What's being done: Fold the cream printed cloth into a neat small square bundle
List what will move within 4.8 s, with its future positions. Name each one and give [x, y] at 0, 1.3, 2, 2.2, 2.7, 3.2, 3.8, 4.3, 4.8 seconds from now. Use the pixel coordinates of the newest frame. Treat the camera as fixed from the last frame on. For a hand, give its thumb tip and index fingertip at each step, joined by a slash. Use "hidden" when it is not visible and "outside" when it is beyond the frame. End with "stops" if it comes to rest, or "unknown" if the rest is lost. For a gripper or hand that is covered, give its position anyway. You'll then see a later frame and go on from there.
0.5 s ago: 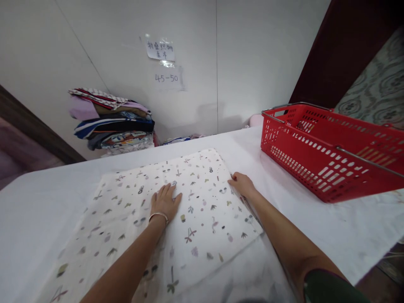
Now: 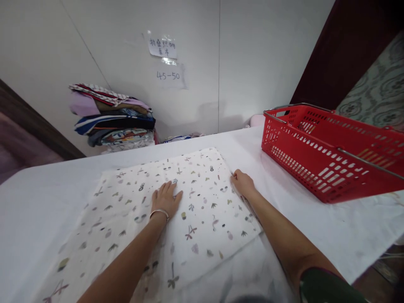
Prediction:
left hand: [180, 192]/[175, 184] [180, 191]/[175, 184] [180, 191]/[175, 184] [180, 191]/[175, 184] [180, 192]/[175, 184] [170, 192]/[166, 186] [169, 197]/[163, 189] stops
right hand: [233, 177]/[234, 178] [239, 191]/[242, 193] [237, 188]/[241, 191] [239, 187]/[242, 191] [230, 179]/[234, 181] [234, 177]/[235, 180] [229, 174]/[232, 176] [218, 174]/[218, 165] [215, 179]/[219, 167]

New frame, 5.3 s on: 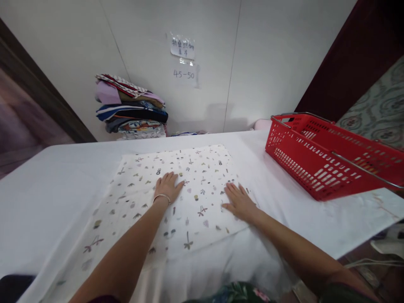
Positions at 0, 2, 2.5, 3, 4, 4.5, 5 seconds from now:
cream printed cloth: [177, 192] [181, 204] [180, 202] [177, 204] [170, 205] [170, 204] [173, 202]
left hand: [183, 182]/[177, 175] [72, 266]/[68, 257] [67, 264]/[69, 257] [70, 264]/[72, 255] [73, 260]/[72, 252] [73, 261]/[72, 253] [73, 265]/[70, 257]
right hand: [224, 204]/[226, 188] [246, 202]/[246, 191] unknown

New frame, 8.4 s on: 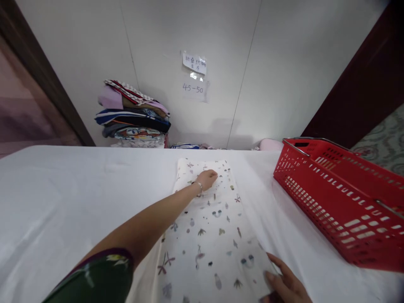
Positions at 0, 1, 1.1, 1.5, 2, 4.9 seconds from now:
cream printed cloth: [207, 221] [209, 222] [209, 227] [208, 229] [210, 232] [174, 225]
left hand: [216, 177]/[216, 177] [171, 259]/[166, 237] [173, 280]/[166, 248] outside/[179, 283] outside [103, 191]/[89, 196]
right hand: [269, 270]/[264, 255] [271, 271]/[270, 263] [274, 268]/[272, 257] [272, 257]/[271, 245] [270, 275]/[273, 273] [220, 259]/[233, 242]

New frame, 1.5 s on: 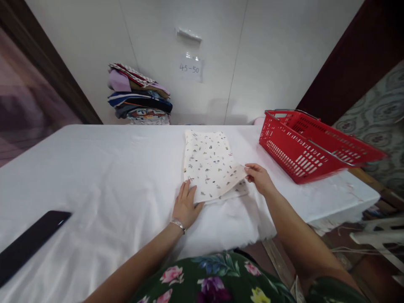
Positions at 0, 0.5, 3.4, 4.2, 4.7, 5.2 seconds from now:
cream printed cloth: [210, 162] [211, 165] [188, 168] [191, 183] [184, 181] [184, 181]
left hand: [200, 202]/[196, 188] [188, 204]/[194, 201] [136, 152]/[126, 156] [129, 192]/[119, 186] [166, 201]/[166, 183] [153, 188]/[150, 177]
right hand: [245, 171]/[246, 169] [246, 186]/[248, 186] [218, 179]/[226, 177] [238, 197]/[241, 188] [177, 222]/[173, 202] [182, 212]/[179, 196]

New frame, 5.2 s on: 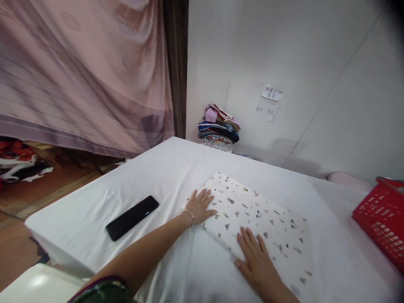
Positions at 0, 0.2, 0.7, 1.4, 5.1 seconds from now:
cream printed cloth: [254, 224] [254, 224] [254, 224] [254, 224] [224, 215]
left hand: [216, 210]/[214, 197] [221, 198]/[218, 187] [233, 186]/[229, 178] [244, 192]/[241, 181] unknown
right hand: [239, 259]/[237, 235] [253, 238]/[251, 222] [288, 226]/[294, 219] [276, 211]/[281, 205] [275, 209]/[277, 210]

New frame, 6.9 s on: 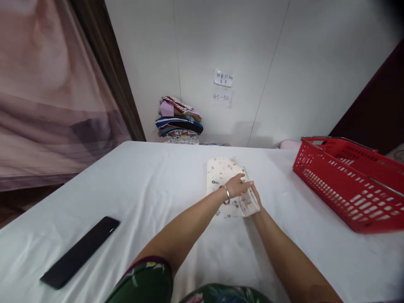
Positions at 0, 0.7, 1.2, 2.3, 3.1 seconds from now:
cream printed cloth: [229, 186] [237, 187] [235, 189] stops
left hand: [251, 183]/[244, 176] [225, 194]/[220, 185] [219, 195]/[215, 187] [232, 215]/[236, 207] [237, 224]/[240, 208]
right hand: [250, 180]/[233, 184] [249, 183]/[247, 178] [252, 186]/[251, 185] [247, 171]/[248, 171] [244, 170]/[247, 164]

